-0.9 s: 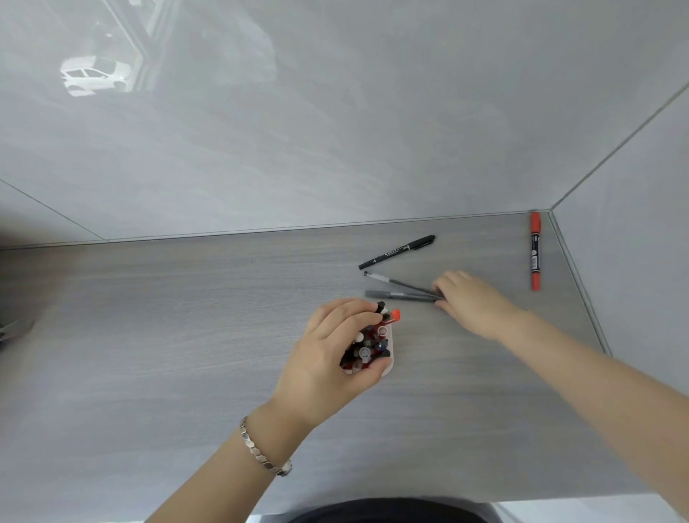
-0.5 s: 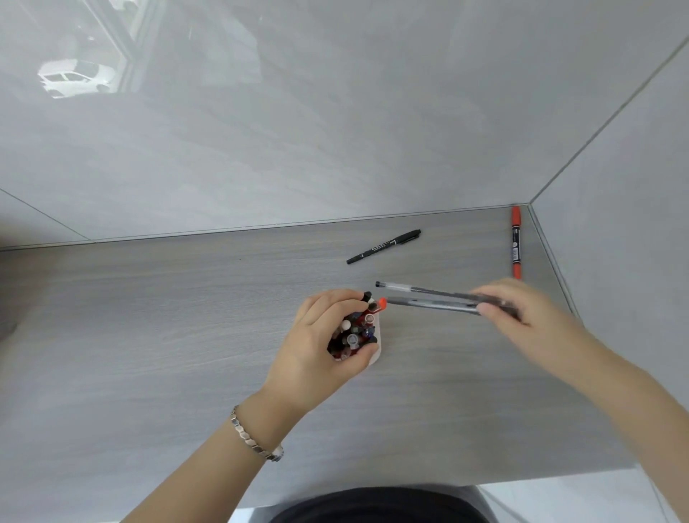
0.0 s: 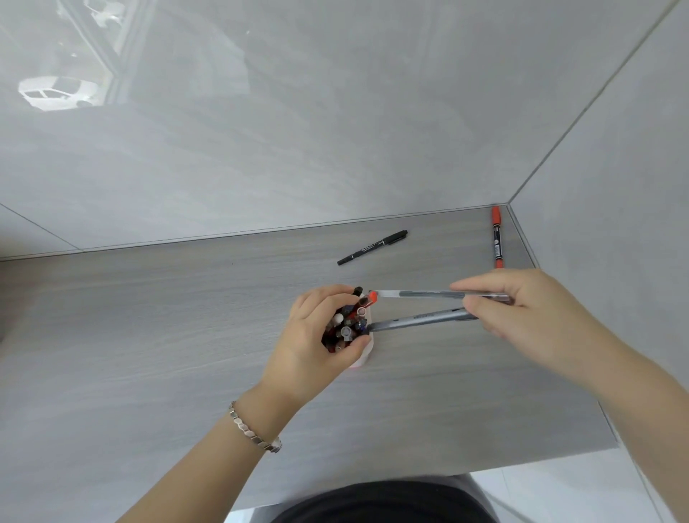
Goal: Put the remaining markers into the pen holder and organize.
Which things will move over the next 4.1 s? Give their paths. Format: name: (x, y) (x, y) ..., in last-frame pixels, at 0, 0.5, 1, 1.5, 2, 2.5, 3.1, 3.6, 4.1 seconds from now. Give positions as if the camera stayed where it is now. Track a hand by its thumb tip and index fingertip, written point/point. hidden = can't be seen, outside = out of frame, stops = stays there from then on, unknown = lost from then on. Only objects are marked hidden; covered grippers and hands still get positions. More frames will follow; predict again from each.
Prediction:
white and pink pen holder: (350, 332) (349, 331) (340, 324) (336, 322) (346, 311) (342, 315) (338, 321) (355, 320) (375, 289)
pair of gray pens: (441, 306) (385, 316) (353, 282) hidden hidden hidden hidden hidden hidden
black marker: (372, 247) (372, 247) (372, 247) (372, 247) (372, 247) (429, 282) (343, 297) hidden hidden
left hand: (369, 335)/(361, 298) (372, 349)/(363, 285) (358, 347)/(344, 276) (347, 358)/(322, 277) (357, 341)/(329, 269) (353, 333)/(329, 277) (356, 354)/(331, 280) (378, 349)/(341, 274) (383, 312)/(359, 240)
right hand: (463, 294)/(441, 283) (398, 294)/(379, 288) (347, 269)/(340, 258) (345, 310)/(348, 261) (393, 251)/(385, 229) (434, 291)/(428, 281) (336, 289)/(344, 285) (373, 312)/(370, 300) (488, 249)/(496, 229)

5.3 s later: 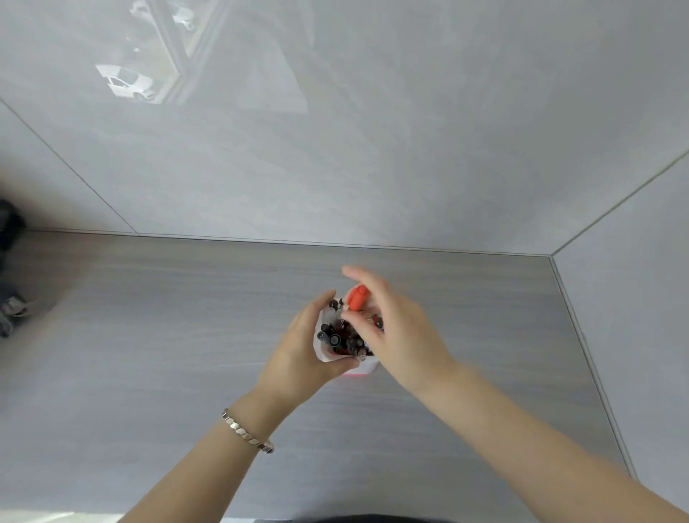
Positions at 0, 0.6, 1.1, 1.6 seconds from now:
white and pink pen holder: (348, 340) (351, 333) (241, 295) (160, 254)
red double-ended marker: (356, 303) (343, 326) (220, 271) (130, 224)
left hand: (357, 361)/(336, 293) (375, 367)/(343, 299) (258, 319)/(234, 274) (165, 272)/(154, 229)
right hand: (343, 311)/(335, 278) (349, 338)/(342, 311) (333, 297)/(328, 296) (301, 314)/(300, 316)

